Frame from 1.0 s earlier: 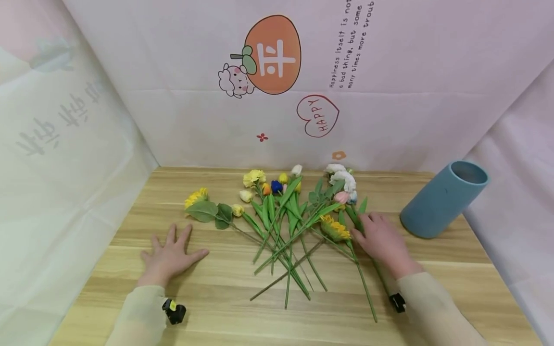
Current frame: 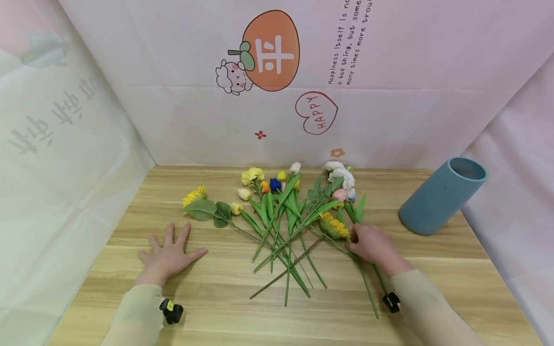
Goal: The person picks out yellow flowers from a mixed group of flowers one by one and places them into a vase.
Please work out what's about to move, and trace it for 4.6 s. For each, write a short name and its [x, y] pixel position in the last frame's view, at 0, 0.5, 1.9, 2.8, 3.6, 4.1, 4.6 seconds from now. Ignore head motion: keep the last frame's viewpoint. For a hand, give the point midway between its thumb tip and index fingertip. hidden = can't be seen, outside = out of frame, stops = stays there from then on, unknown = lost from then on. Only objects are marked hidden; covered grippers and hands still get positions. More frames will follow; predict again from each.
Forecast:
yellow tulip: [357, 256] [363, 254] [407, 205] [396, 181] [424, 151] [456, 145] [469, 154]
right hand: [355, 244] [364, 249] [415, 207] [411, 178] [438, 154] [467, 154] [478, 165]

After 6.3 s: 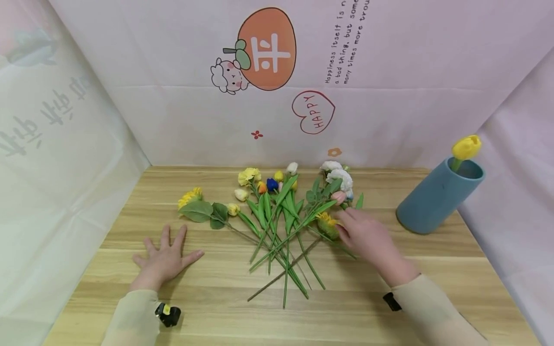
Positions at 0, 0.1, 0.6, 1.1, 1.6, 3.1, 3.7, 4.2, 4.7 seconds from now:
white tulip: [274, 209] [274, 209] [274, 209] [274, 209] [274, 209] [264, 191] [202, 175] [181, 182] [170, 191]
pink tulip: [298, 230] [298, 230] [298, 230] [298, 230] [298, 230] [298, 230] [298, 230] [301, 236] [310, 231]
left hand: [198, 238] [198, 238] [198, 239] [198, 239] [201, 234] [249, 237] [197, 225] [178, 233] [168, 239]
right hand: [341, 223] [337, 226] [332, 241] [336, 240] [336, 241] [328, 241] [298, 242] [300, 242] [309, 232]

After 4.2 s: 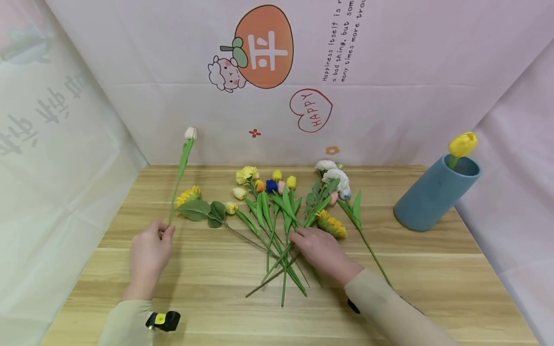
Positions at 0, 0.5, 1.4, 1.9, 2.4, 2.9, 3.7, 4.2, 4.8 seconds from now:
white tulip: [178, 181] [168, 190] [168, 211] [172, 217] stops
pink tulip: [299, 234] [308, 228] [354, 226] [368, 234] [365, 232] [348, 226] stops
left hand: [176, 231] [165, 238] [160, 252] [161, 256] [175, 238] [214, 239] [221, 244] stops
right hand: [299, 240] [307, 230] [356, 225] [373, 234] [372, 235] [341, 219] [305, 229] [300, 238] [314, 225]

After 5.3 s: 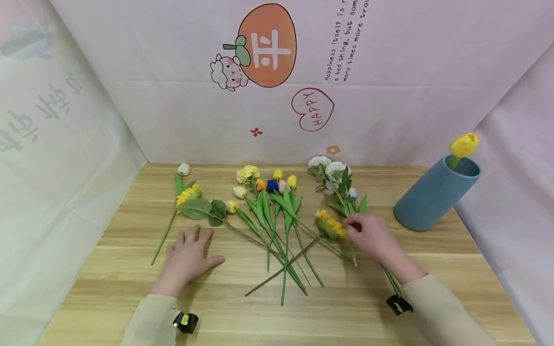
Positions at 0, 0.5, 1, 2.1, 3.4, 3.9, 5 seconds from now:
white flower sprig with leaves: [341, 190] [352, 194] [344, 199] stops
dark blue tulip: [297, 220] [297, 220] [297, 220] [298, 222] [351, 204] [356, 213] [354, 213]
pink tulip: [287, 232] [287, 232] [287, 232] [287, 232] [287, 232] [287, 233] [271, 211]
right hand: [349, 227] [368, 235] [371, 244] [316, 237] [369, 224] [378, 233] [354, 224]

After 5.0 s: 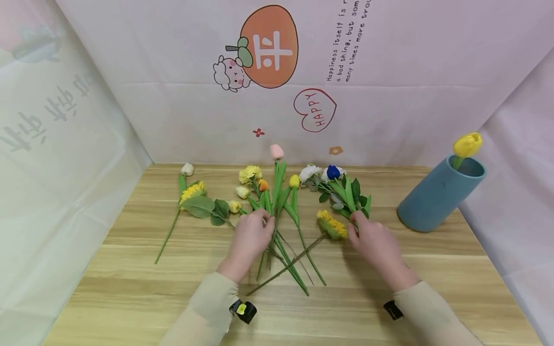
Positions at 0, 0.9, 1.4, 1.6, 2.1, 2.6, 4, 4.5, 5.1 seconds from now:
pink tulip: [273, 211] [217, 200] [187, 214] [179, 219] [171, 229] [170, 234] stops
sunflower with bare brown stem: [319, 238] [319, 238] [319, 238] [317, 242] [318, 241] [319, 233] [317, 201] [341, 185] [383, 164]
left hand: [277, 220] [223, 208] [192, 218] [184, 224] [174, 236] [175, 245] [233, 248] stops
right hand: [356, 224] [321, 234] [313, 240] [313, 245] [311, 251] [314, 245] [341, 202] [368, 181] [404, 160]

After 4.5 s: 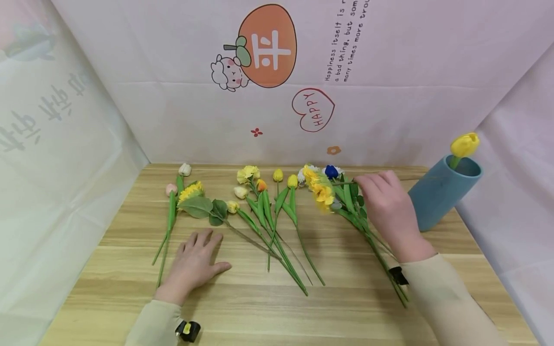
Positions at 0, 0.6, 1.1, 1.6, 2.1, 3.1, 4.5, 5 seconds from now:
sunflower with bare brown stem: [340, 185] [382, 164] [417, 149] [444, 144] [469, 148] [475, 167] stops
yellow tulip: [298, 232] [298, 232] [298, 232] [298, 232] [298, 232] [298, 232] [298, 232] [309, 227]
right hand: [367, 180] [403, 160] [443, 156] [462, 155] [478, 167] [399, 196] [308, 239] [317, 228]

